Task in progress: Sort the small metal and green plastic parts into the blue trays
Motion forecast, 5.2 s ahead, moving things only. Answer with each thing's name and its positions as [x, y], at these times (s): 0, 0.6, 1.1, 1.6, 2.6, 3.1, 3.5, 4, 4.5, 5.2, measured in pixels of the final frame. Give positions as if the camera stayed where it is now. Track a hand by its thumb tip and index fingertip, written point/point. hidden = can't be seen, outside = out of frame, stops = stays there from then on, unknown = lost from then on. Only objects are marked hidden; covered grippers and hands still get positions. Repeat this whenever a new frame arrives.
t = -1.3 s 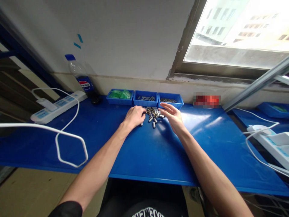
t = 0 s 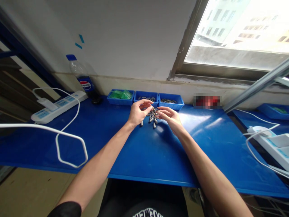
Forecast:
small metal screw: [153, 108] [159, 111] hidden hidden hidden hidden hidden hidden hidden hidden
left hand: [153, 107]/[153, 104] [150, 111]/[152, 109] [146, 113]/[150, 112] [156, 113]/[157, 106] [148, 115]/[153, 113] [152, 112]/[156, 106] [155, 115]/[159, 109] [148, 116]/[152, 114] [150, 112]/[155, 107] [155, 109]/[153, 108]
right hand: [159, 113]/[158, 109] [161, 111]/[160, 108] [159, 113]/[159, 105] [159, 113]/[157, 110] [160, 113]/[161, 106] [159, 113]/[159, 109] [158, 115]/[156, 113] [162, 112]/[164, 102] [161, 112]/[162, 105] [159, 114]/[158, 111]

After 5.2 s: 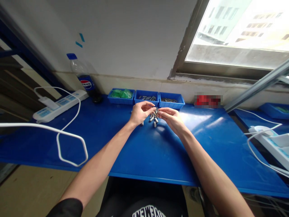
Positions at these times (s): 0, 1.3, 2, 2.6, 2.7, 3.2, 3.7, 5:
left hand: [156, 108]/[154, 107] [157, 113]/[156, 108] [145, 113]/[147, 107] [143, 113]/[149, 107] [143, 113]/[149, 106] [152, 108]/[153, 102] [156, 111]/[155, 108] [154, 113]/[155, 108]
right hand: [159, 113]/[159, 110] [158, 113]/[157, 111] [162, 111]/[164, 101] [162, 112]/[162, 104] [162, 112]/[162, 104] [159, 112]/[159, 108] [160, 112]/[160, 111] [159, 112]/[158, 110]

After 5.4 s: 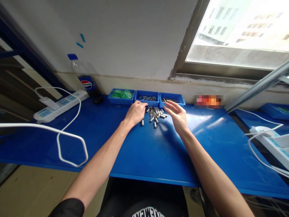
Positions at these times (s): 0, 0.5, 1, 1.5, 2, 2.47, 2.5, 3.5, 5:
small metal screw: hidden hidden [156, 110] [165, 101] hidden hidden hidden hidden hidden
small metal screw: hidden hidden hidden hidden hidden hidden hidden [158, 115] [164, 100]
left hand: [146, 108]/[149, 106] [144, 112]/[149, 111] [155, 112]/[156, 107] [149, 112]/[150, 112] [152, 116]/[159, 113] [150, 114]/[152, 114] [150, 114]/[152, 114] [153, 114]/[155, 113] [151, 112]/[152, 110]
right hand: [165, 109]/[166, 103] [164, 109]/[164, 103] [158, 113]/[157, 109] [166, 109]/[168, 101] [160, 117]/[158, 114] [160, 117]/[156, 116] [160, 117]/[156, 116] [159, 117]/[156, 116] [164, 109]/[164, 102]

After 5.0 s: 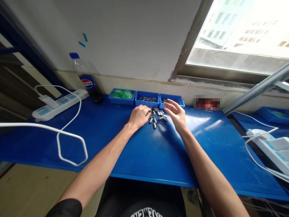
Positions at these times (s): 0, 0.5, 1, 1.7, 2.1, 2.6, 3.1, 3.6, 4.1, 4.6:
left hand: [151, 113]/[152, 111] [155, 117]/[156, 116] [156, 119]/[158, 116] [159, 115]/[160, 113] [154, 113]/[155, 113] [146, 114]/[149, 112] [152, 113]/[156, 107] [148, 112]/[150, 111] [147, 111]/[153, 107] [156, 114]/[160, 107]
right hand: [164, 110]/[164, 103] [162, 112]/[159, 111] [161, 113]/[159, 113] [161, 113]/[161, 112] [163, 111]/[161, 110] [164, 110]/[166, 104] [160, 114]/[159, 110] [166, 110]/[167, 104] [165, 111]/[165, 106] [159, 114]/[158, 113]

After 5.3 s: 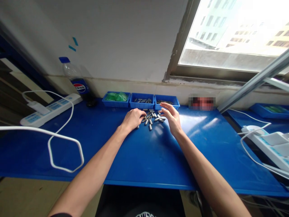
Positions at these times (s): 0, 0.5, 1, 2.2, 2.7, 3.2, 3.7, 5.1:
small metal screw: hidden hidden hidden hidden [151, 112] [157, 113] hidden hidden
left hand: [143, 117]/[147, 116] [144, 113]/[146, 113] [149, 117]/[150, 115] [143, 119]/[149, 115] [148, 114]/[152, 107] [142, 119]/[147, 112] [141, 119]/[148, 116] [141, 119]/[148, 114]
right hand: [162, 109]/[161, 104] [159, 110]/[158, 108] [155, 114]/[155, 112] [158, 112]/[158, 107] [155, 114]/[154, 111] [157, 113]/[157, 111] [160, 112]/[161, 105] [163, 109]/[161, 106]

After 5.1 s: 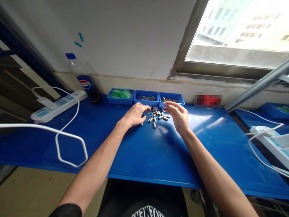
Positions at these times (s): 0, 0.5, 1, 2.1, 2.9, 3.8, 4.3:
left hand: [146, 116]/[152, 111] [150, 114]/[155, 111] [154, 115]/[157, 109] [149, 114]/[153, 113] [157, 114]/[157, 110] [152, 110]/[153, 106] [157, 113]/[158, 110]
right hand: [169, 106]/[166, 104] [167, 108]/[165, 105] [159, 114]/[157, 113] [168, 107]/[166, 105] [161, 111]/[159, 111] [168, 107]/[165, 105] [162, 111]/[159, 110]

